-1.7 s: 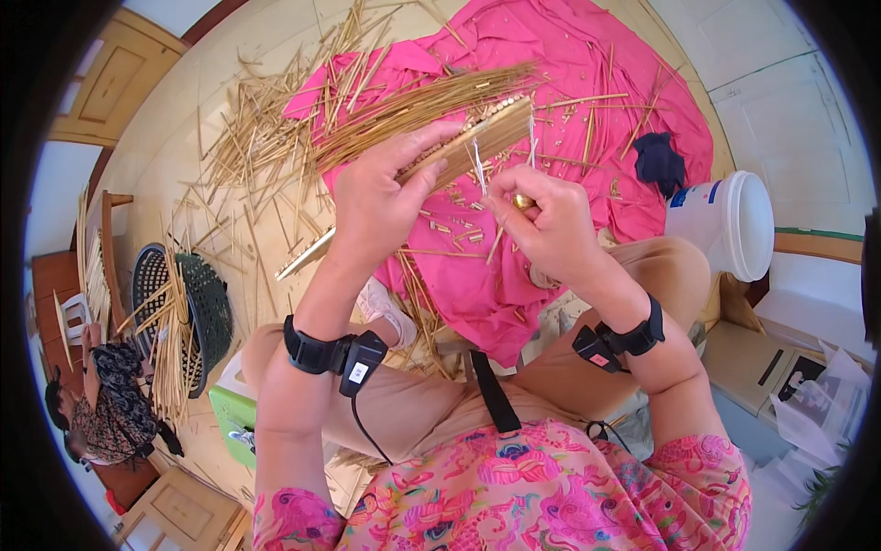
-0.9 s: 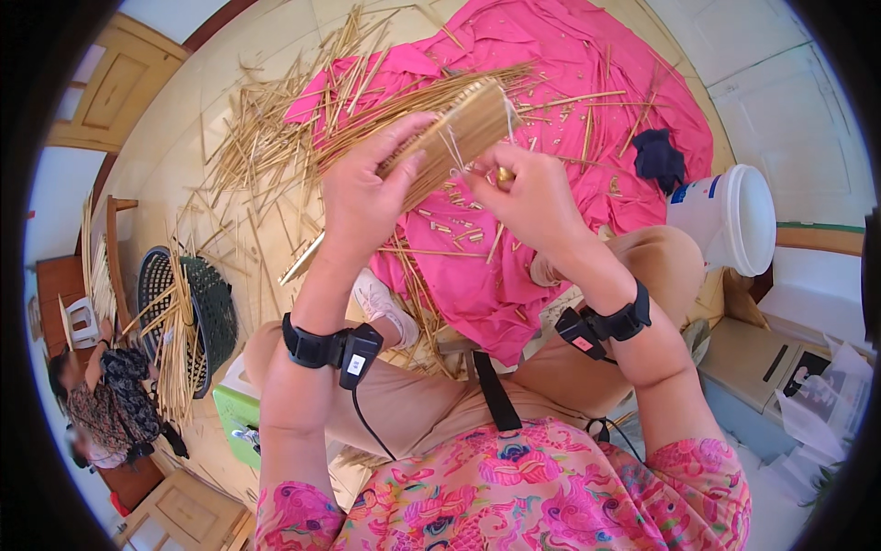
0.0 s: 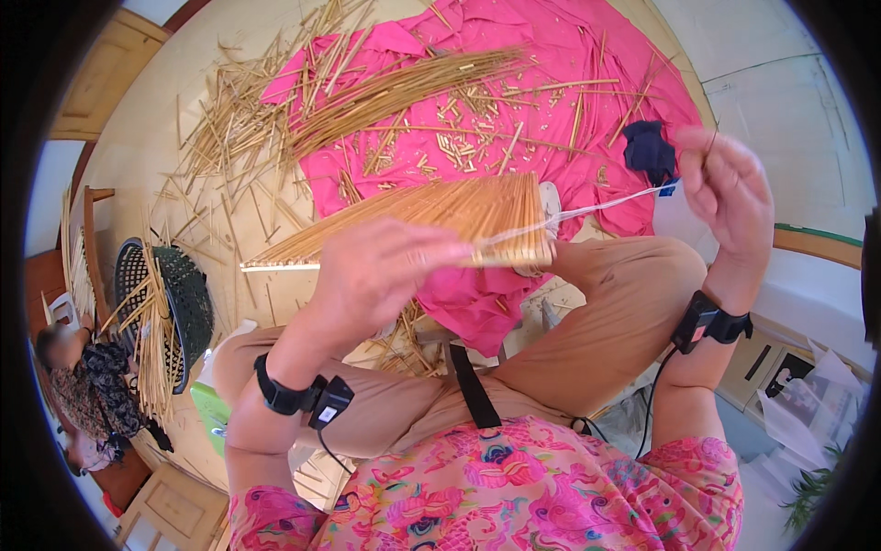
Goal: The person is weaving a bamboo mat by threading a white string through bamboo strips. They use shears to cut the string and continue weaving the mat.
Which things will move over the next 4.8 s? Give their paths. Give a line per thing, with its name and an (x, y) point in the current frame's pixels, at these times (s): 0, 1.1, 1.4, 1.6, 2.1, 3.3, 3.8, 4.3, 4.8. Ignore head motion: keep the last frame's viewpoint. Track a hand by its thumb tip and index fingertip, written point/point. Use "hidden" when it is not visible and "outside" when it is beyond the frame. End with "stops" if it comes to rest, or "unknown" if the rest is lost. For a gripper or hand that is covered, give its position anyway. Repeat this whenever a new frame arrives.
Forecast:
bamboo strip mat: (420, 216) (445, 267) (446, 268) (443, 267) stops
white string with needle: (578, 212) (598, 279) (598, 262) (529, 281) (511, 284) (513, 273) (516, 274) (515, 278) (511, 285)
left hand: (424, 262)/(466, 243) (452, 362)/(498, 354) (452, 361)/(498, 353) (450, 358)/(490, 345) (455, 362)/(503, 357) (451, 362)/(496, 360) (452, 362)/(498, 361) (452, 367)/(499, 366) (454, 373)/(497, 368)
right hand: (713, 152)/(674, 135) (724, 101)/(730, 94) (712, 86)/(706, 82) (620, 76)/(610, 87) (550, 323)/(551, 316) (536, 332)/(543, 325) (536, 332)/(545, 325) (529, 342)/(540, 331) (519, 357)/(527, 347)

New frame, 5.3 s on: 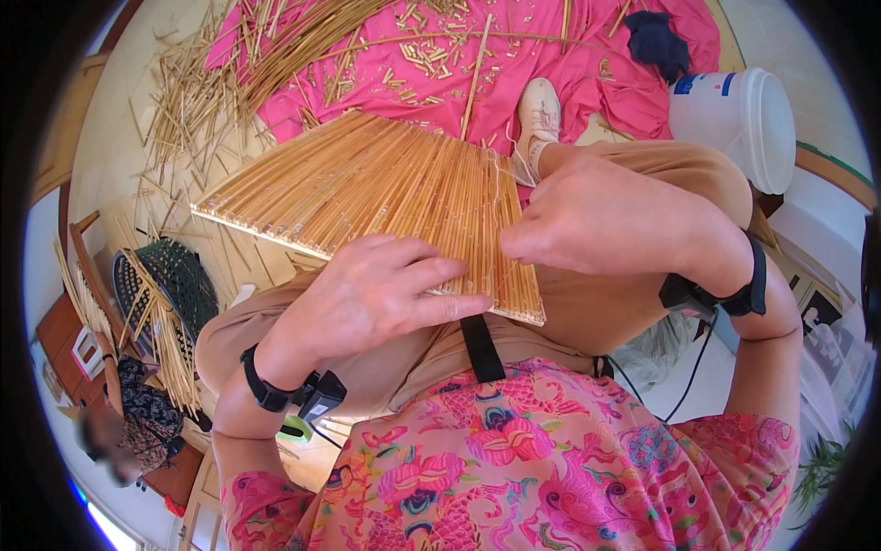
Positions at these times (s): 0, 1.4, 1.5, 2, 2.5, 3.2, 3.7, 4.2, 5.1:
bamboo strip mat: (396, 200) (391, 198) (391, 200) (385, 157) (364, 151) (358, 155) (353, 152) (301, 81) (381, 167)
white string with needle: (498, 193) (485, 208) (485, 212) (477, 148) (452, 98) (447, 106) (441, 101) (388, 60) (360, 12)
left hand: (435, 310)/(486, 302) (435, 315)/(480, 308) (440, 316)/(479, 308) (397, 206)/(451, 186) (389, 149)/(422, 110) (406, 150)/(439, 116) (403, 149)/(435, 114) (262, 82)/(246, 38) (301, 129)/(280, 84)
right hand: (542, 253)/(551, 243) (526, 289)/(513, 278) (519, 299)/(508, 290) (653, 73)/(677, 13) (455, 135)/(459, 131) (470, 173)/(494, 189) (457, 146)/(470, 149) (493, 162)/(492, 174) outside

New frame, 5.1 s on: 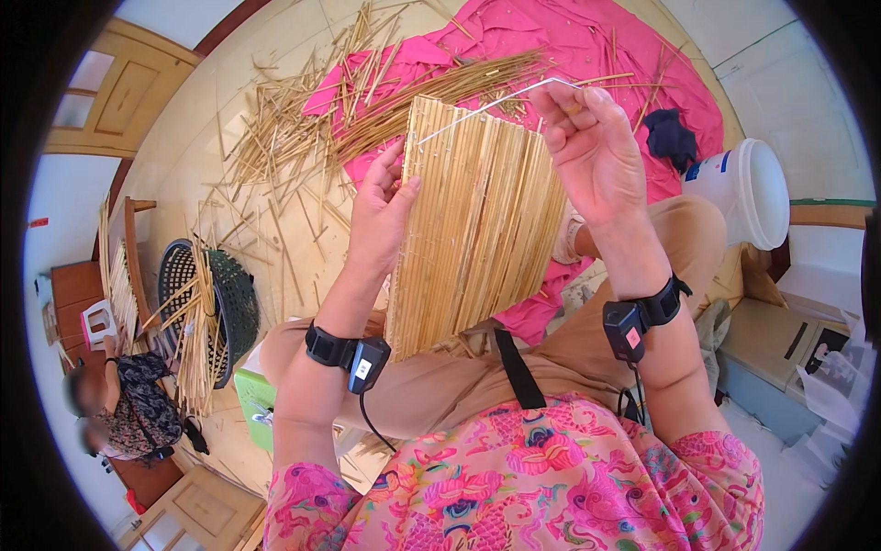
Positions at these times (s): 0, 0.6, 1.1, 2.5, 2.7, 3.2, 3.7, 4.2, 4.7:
bamboo strip mat: (471, 220) (460, 227) (456, 219) (466, 208) (463, 211) (495, 181) (528, 168) stops
white string with needle: (496, 103) (589, 129) (606, 127) (460, 189) (458, 194) hidden hidden hidden hidden
left hand: (418, 176)/(404, 139) (401, 170)/(393, 145) (399, 163)/(387, 137) (408, 213)/(394, 182) (400, 207)/(384, 175) (525, 203)/(480, 147) (602, 224)/(603, 174) (603, 199)/(606, 146) (590, 192)/(602, 143)
right hand: (599, 95)/(581, 89) (772, 123)/(769, 119) (822, 166)/(822, 170) (425, 220)/(426, 220) (429, 219)/(430, 220) (535, 180)/(530, 186) (610, 152)/(592, 144) (624, 143)/(604, 137) (623, 143)/(599, 137)

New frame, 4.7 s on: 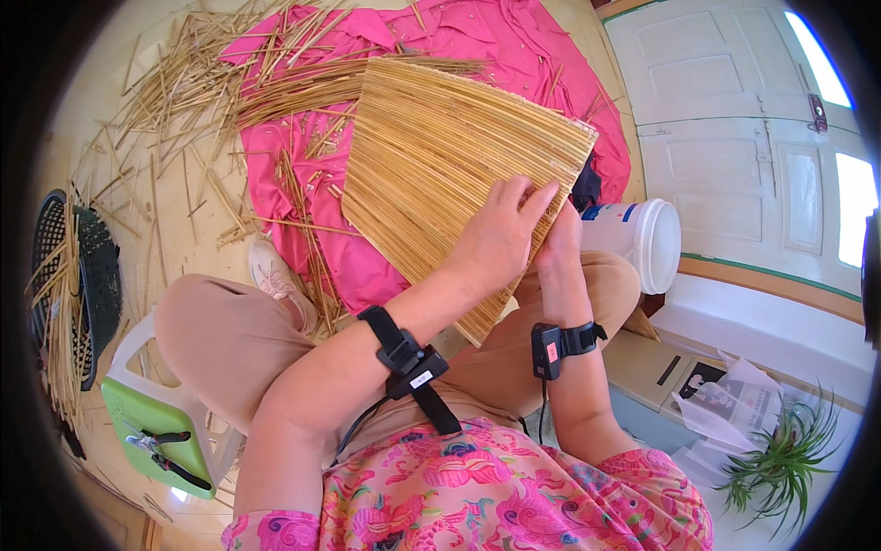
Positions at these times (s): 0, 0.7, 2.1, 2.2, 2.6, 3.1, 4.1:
bamboo strip mat: (454, 176) (441, 201) (482, 305) (455, 293) (451, 258) (435, 259) (426, 267)
white string with needle: hidden hidden (453, 380) (414, 356) (453, 356) (424, 342) (414, 357)
left hand: (520, 225)/(549, 183) (468, 118)/(425, 83) (277, 338)/(301, 276) (281, 331)/(303, 280) (272, 335)/(260, 299) (271, 339)/(293, 335) (265, 342)/(291, 350)
right hand: (554, 181)/(531, 170) (509, 177)/(499, 170) (528, 405)/(528, 403) (447, 409)/(447, 404) (360, 380)/(361, 368) (357, 387)/(366, 378) (352, 393)/(359, 388)

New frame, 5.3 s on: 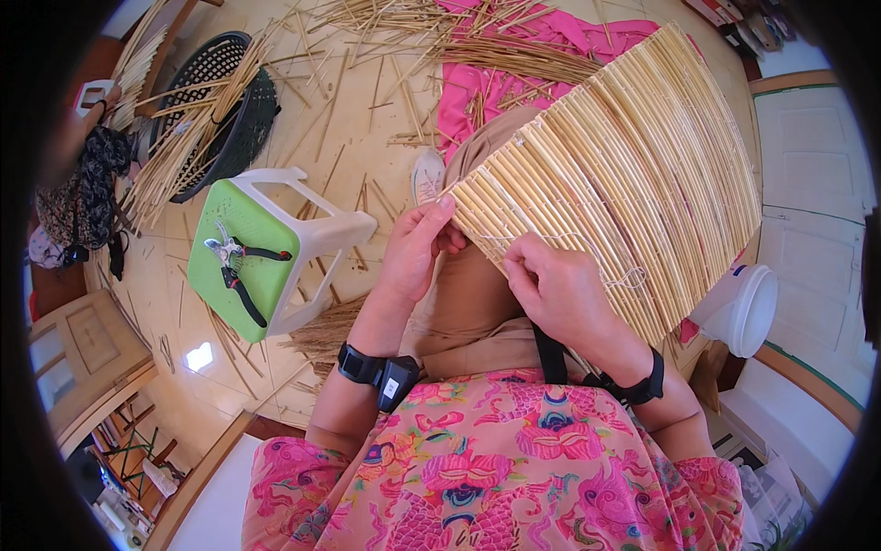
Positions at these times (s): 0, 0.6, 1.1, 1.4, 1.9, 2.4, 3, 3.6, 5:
bamboo strip mat: (613, 190) (616, 189) (614, 188) (613, 190) (612, 189) (613, 186) (621, 183) (624, 181) (676, 117)
white string with needle: (585, 249) (587, 249) (586, 247) (577, 236) (575, 236) (575, 235) (573, 239) (574, 240) (716, 218)
left hand: (440, 196)/(464, 216) (441, 194)/(460, 217) (439, 194)/(458, 212) (439, 192)/(460, 212) (439, 192)/(458, 214) (432, 190)/(456, 206) (426, 184)/(455, 202) (427, 185)/(453, 204) (560, 52)/(572, 61)
right hand: (510, 263)/(518, 262) (501, 259)/(515, 258) (503, 269)/(514, 265) (514, 278)/(520, 274) (502, 264)/(507, 261) (491, 257)/(503, 258) (479, 244)/(491, 244) (487, 250)/(499, 245) (776, 331)/(773, 324)

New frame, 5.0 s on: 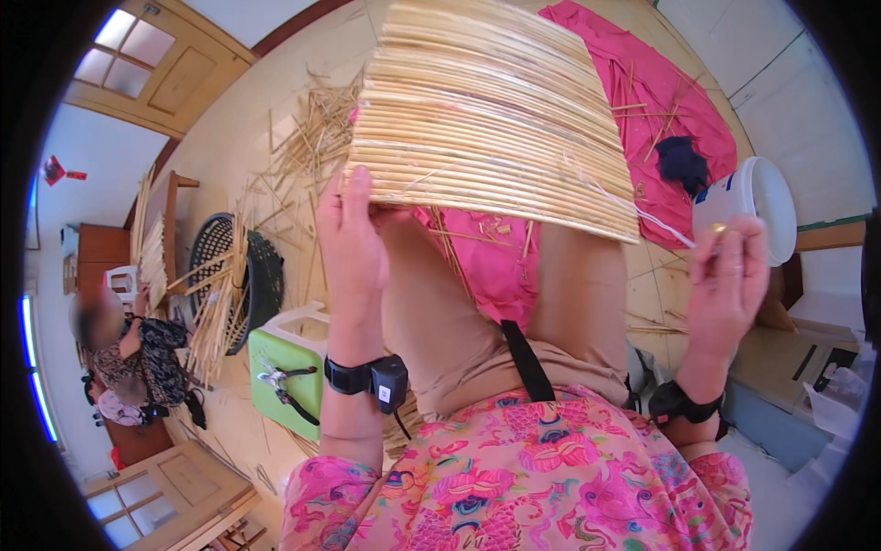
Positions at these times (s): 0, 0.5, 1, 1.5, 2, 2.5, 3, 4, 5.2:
bamboo strip mat: (485, 124) (457, 133) (477, 189) (472, 179) (471, 182) (472, 182) (473, 181) (470, 189) (475, 197)
white string with needle: (578, 176) (486, 236) (428, 242) (425, 241) (425, 243) (422, 238) (421, 237) (418, 239) (422, 248)
left hand: (354, 169)/(377, 159) (347, 146)/(365, 149) (392, 195)/(404, 216) (387, 189)/(399, 211) (386, 190)/(396, 215) (388, 191)/(404, 209) (387, 192)/(403, 212) (382, 198)/(403, 205) (386, 203)/(407, 212)
right hand: (733, 231)/(724, 227) (609, 201)/(606, 198) (450, 253)/(453, 252) (450, 257)/(452, 254) (452, 259)/(451, 256) (447, 254)/(448, 255) (440, 252)/(442, 254) (433, 245)/(437, 241) (441, 247)/(443, 243)

